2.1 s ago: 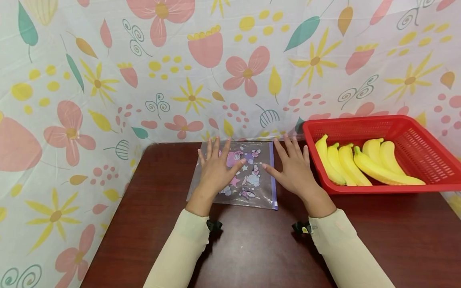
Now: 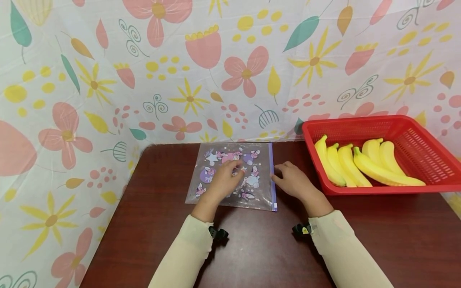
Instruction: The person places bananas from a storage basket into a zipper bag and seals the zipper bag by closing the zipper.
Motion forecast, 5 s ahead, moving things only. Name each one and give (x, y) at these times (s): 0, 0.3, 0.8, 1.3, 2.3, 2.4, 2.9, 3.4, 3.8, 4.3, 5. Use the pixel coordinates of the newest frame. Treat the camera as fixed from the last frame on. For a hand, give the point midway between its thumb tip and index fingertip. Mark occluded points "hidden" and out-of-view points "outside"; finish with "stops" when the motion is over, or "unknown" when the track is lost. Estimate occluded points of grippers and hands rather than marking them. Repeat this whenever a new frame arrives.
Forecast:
clear zipper bag with cartoon print: (233, 175) (233, 175) (233, 175) (232, 175) (228, 175) (227, 176) (221, 180) (221, 189) (221, 188) (221, 183) (224, 176)
left hand: (251, 167) (254, 169) (261, 173) (266, 178) (264, 173) (263, 171) (261, 171) (258, 175) (258, 175) (258, 172) (256, 166)
right hand: (281, 173) (282, 177) (280, 179) (277, 178) (269, 179) (267, 180) (264, 183) (263, 186) (266, 183) (271, 178) (273, 179)

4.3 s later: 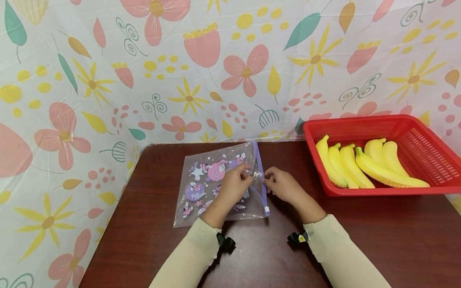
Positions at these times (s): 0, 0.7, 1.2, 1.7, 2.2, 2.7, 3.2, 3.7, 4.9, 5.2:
clear zipper bag with cartoon print: (220, 184) (224, 176) (225, 172) stops
left hand: (258, 172) (256, 166) (248, 160) (236, 155) (228, 153) (236, 156) (239, 157) (242, 158) stops
right hand: (272, 178) (273, 180) (275, 181) (279, 183) (281, 183) (279, 179) (278, 175) (279, 172) (283, 163) (290, 158)

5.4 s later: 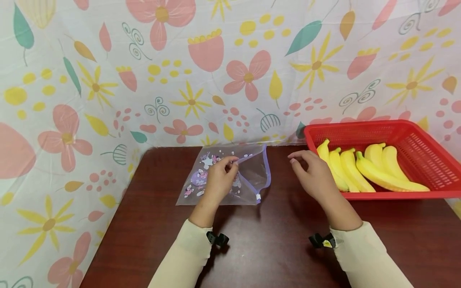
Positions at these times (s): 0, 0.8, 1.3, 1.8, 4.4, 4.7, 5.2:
right hand: (298, 160) (326, 157) (333, 159) (335, 164) unknown

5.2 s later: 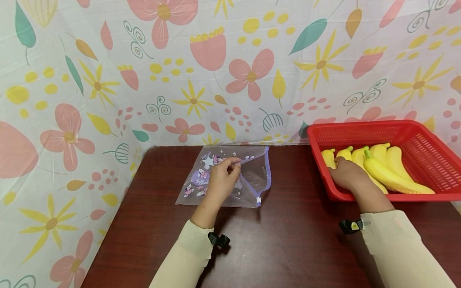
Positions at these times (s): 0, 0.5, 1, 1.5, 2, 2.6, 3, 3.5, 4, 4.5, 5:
yellow banana: hidden hidden (334, 160) (336, 156) (333, 153) (329, 152) (319, 155) (308, 158) (299, 165) (291, 173) (283, 179)

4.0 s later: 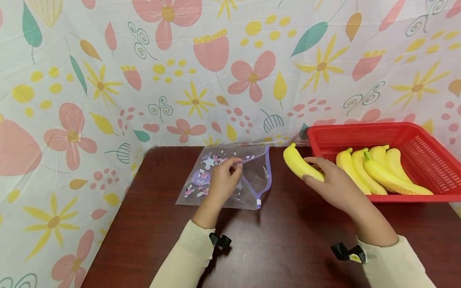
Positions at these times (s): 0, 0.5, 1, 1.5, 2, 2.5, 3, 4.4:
yellow banana: (300, 166) (292, 173) (284, 179) (276, 183) (271, 182) (265, 181) (262, 183) (253, 186)
left hand: (250, 163) (250, 164) (250, 164) (251, 164) (251, 165) (253, 166) (257, 168) (261, 171)
right hand: (311, 168) (304, 177) (296, 184) (289, 188) (284, 187) (278, 185) (274, 185) (266, 187)

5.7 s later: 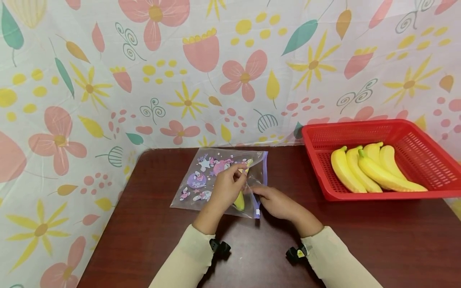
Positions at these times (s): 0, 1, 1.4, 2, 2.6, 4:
right hand: (260, 194) (263, 185) (267, 181) (280, 172) (297, 162) (345, 160)

